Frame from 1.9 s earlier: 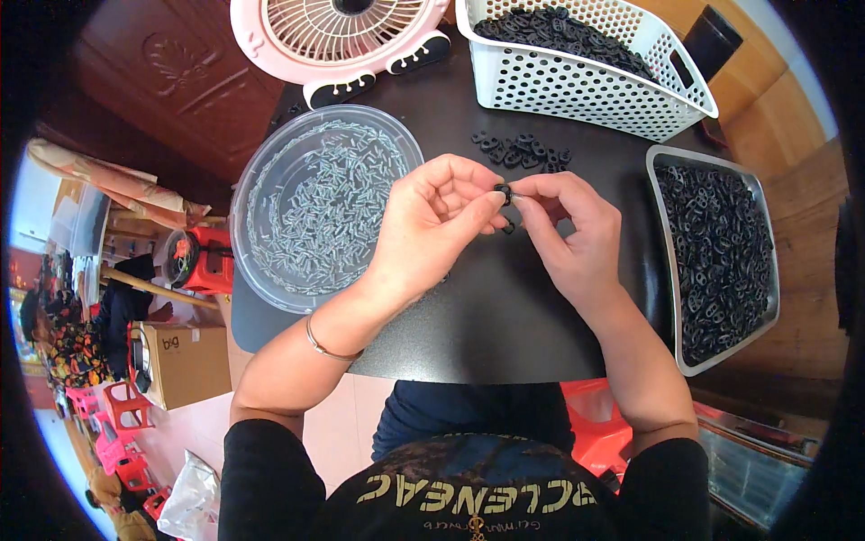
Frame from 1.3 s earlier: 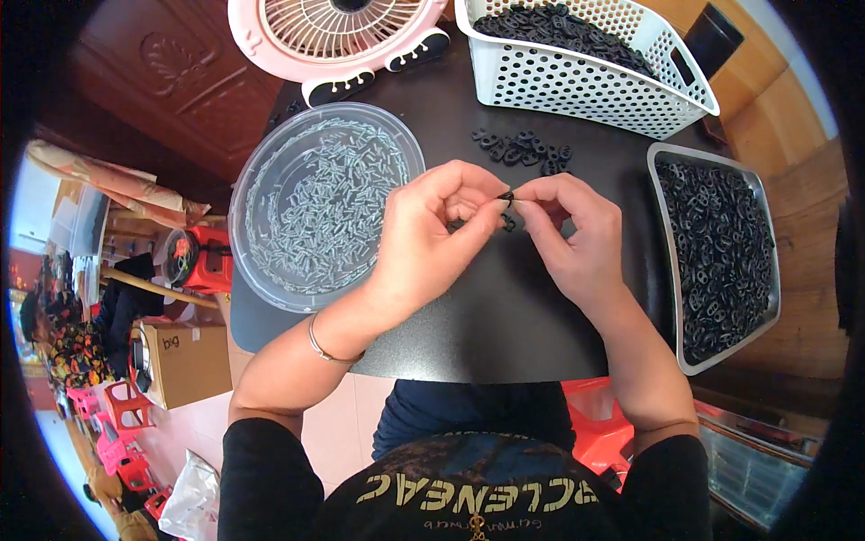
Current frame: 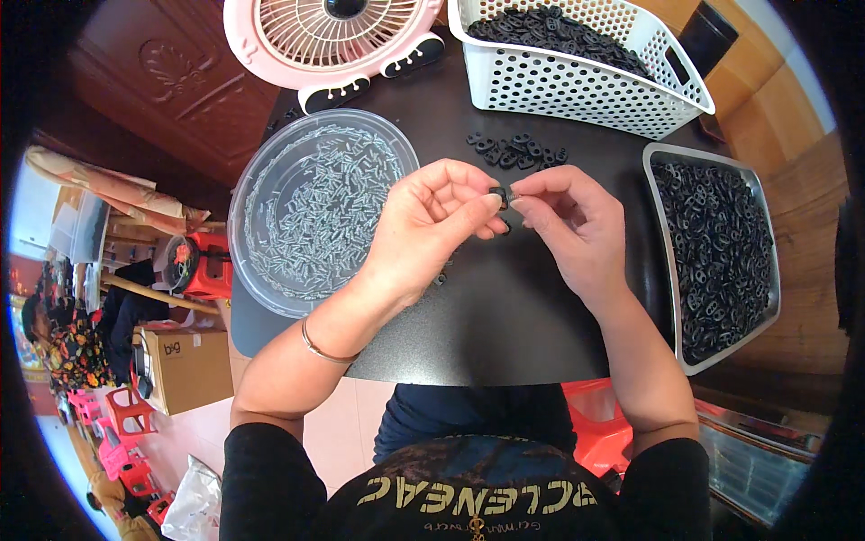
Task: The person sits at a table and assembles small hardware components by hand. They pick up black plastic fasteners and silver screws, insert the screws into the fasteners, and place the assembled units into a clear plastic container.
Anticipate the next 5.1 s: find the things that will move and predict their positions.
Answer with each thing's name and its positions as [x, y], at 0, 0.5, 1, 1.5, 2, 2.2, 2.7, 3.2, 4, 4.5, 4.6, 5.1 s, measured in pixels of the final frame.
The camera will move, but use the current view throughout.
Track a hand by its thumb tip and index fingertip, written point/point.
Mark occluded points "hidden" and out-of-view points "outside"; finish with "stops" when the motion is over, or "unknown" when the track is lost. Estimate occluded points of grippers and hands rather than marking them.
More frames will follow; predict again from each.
right hand: [520, 203]/[521, 189] [518, 202]/[522, 198] [526, 193]/[527, 187] [525, 199]/[525, 184] [523, 203]/[530, 192] [518, 207]/[524, 199] [521, 196]/[519, 188] [540, 181]/[545, 173] [524, 200]/[521, 179] [522, 199]/[527, 180] [522, 200]/[527, 184] [520, 205]/[524, 190]

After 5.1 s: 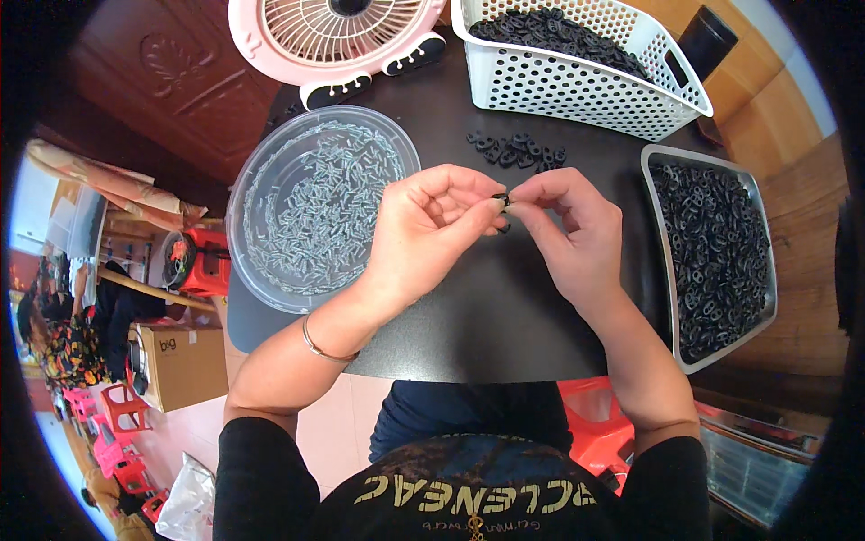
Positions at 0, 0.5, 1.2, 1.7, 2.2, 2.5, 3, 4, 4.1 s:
left hand: [492, 203]/[495, 190] [490, 194]/[491, 180] [496, 200]/[497, 187] [490, 195]/[492, 184] [490, 197]/[492, 187] [491, 198]/[493, 187] [493, 203]/[497, 192] [489, 198]/[487, 170] [488, 198]/[487, 172]

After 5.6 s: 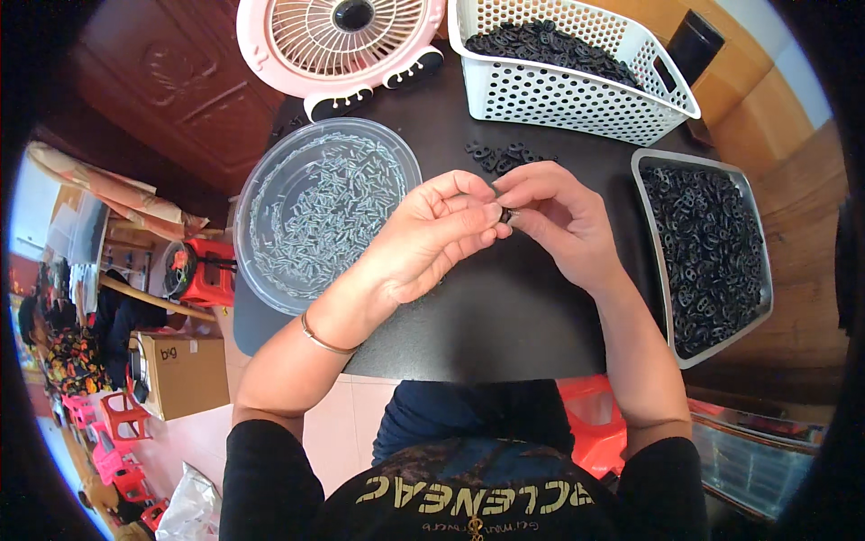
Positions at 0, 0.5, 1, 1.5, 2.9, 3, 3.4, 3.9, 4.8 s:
black plastic fastener: [506, 215] [566, 153] [541, 163] [533, 169] [503, 203] [503, 203] [511, 202] stops
black plastic fastener insert: hidden hidden hidden [499, 183] [493, 202] [493, 200] stops
left hand: [487, 207]/[489, 191] [501, 188]/[511, 157] [498, 173]/[505, 161] [497, 188]/[503, 171] [481, 203]/[485, 188] [481, 205]/[484, 192] [481, 213]/[477, 198] [482, 205]/[478, 176] [482, 201]/[484, 170]
right hand: [519, 213]/[505, 195] [573, 151]/[568, 149] [550, 165]/[552, 155] [539, 174]/[534, 159] [512, 213]/[512, 199] [512, 213]/[511, 199] [512, 212]/[514, 196] [515, 211]/[520, 197] [515, 210]/[523, 196]

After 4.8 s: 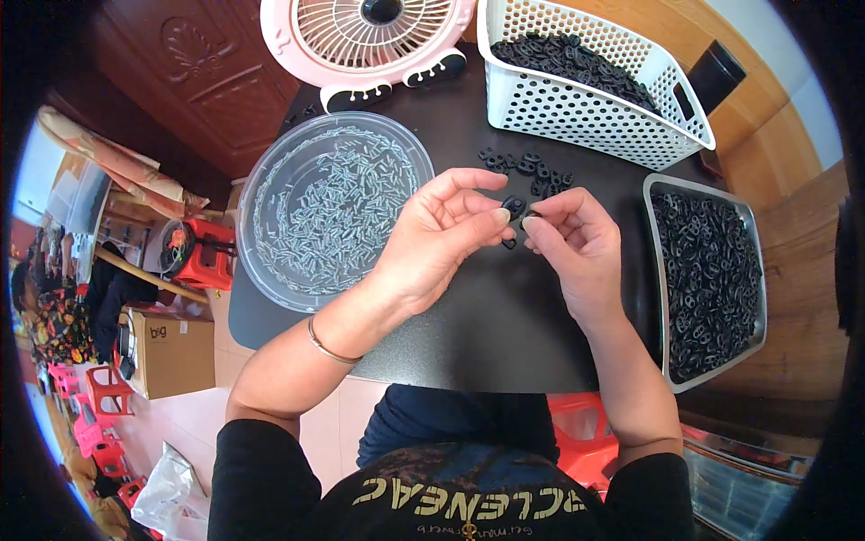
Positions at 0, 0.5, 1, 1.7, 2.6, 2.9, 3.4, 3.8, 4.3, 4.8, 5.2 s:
black plastic fastener: [530, 216] [526, 216] [524, 214] [513, 220] [520, 237] [520, 233] [658, 13] hidden hidden hidden hidden
black plastic fastener insert: [514, 208] [518, 210] [518, 210] [513, 217] [520, 237] [520, 233] [658, 13] hidden hidden hidden hidden
left hand: [498, 213]/[503, 182] [505, 220]/[516, 192] [508, 222]/[518, 195] [493, 215]/[507, 197] [503, 230]/[503, 193] [501, 229]/[502, 192] outside outside outside outside outside
right hand: [529, 225]/[538, 212] [530, 222]/[538, 212] [531, 222]/[539, 214] [515, 236]/[523, 198] [506, 254]/[512, 216] [506, 251]/[512, 217] [642, 40]/[669, 20] [595, 201]/[611, 160] [426, 228]/[413, 202] [335, 174]/[324, 162] [335, 167]/[329, 162]

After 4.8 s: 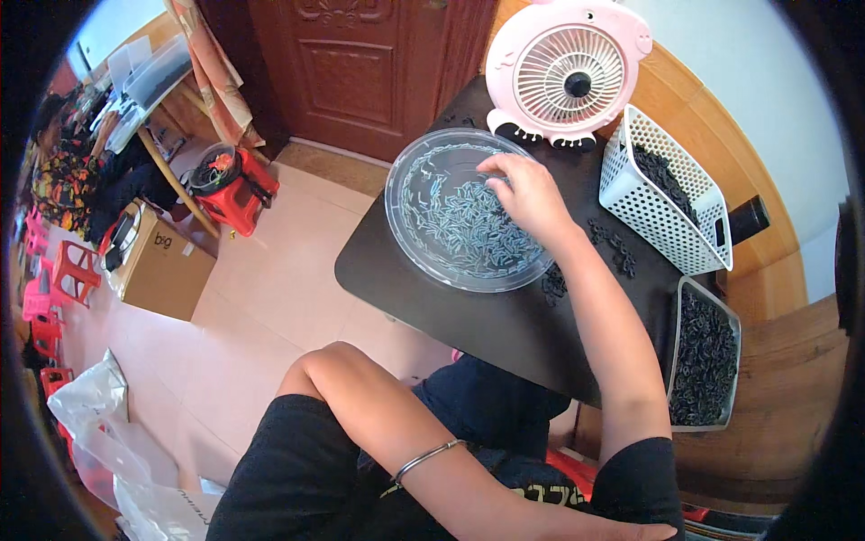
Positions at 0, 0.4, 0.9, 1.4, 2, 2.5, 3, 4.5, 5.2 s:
small silver screw: hidden hidden hidden [512, 177] [589, 284] [589, 284] hidden hidden [610, 266]
left hand: outside outside outside outside outside outside [604, 289]/[611, 281] [582, 281]/[583, 279] [607, 266]/[609, 260]
right hand: [493, 183]/[487, 169] [490, 177]/[485, 171] [463, 184]/[460, 177] [539, 192]/[533, 183] [612, 276]/[612, 268] [638, 271]/[642, 257] [638, 274]/[641, 261] [616, 273]/[613, 263] [622, 276]/[627, 251]

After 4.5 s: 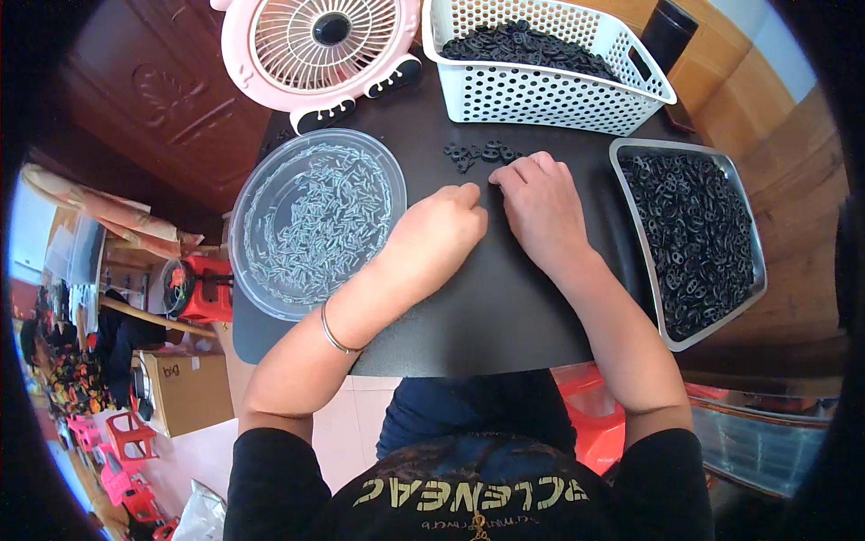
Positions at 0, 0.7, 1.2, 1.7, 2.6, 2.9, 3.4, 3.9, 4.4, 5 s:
left hand: [466, 228]/[465, 225] [467, 202]/[466, 193] [469, 204]/[468, 155] [471, 206]/[463, 146] [468, 185]/[468, 195] [469, 189]/[468, 200] [466, 197]/[467, 197] [468, 185]/[471, 195] [471, 187]/[473, 190] [462, 183]/[460, 186]
right hand: [512, 191]/[502, 181] [500, 200]/[486, 167] [495, 202]/[488, 169] [493, 204]/[491, 189] [493, 195]/[493, 184] [492, 196]/[491, 186] [490, 198]/[489, 189] [492, 193]/[493, 184] [491, 193]/[489, 183] [493, 193]/[480, 184]

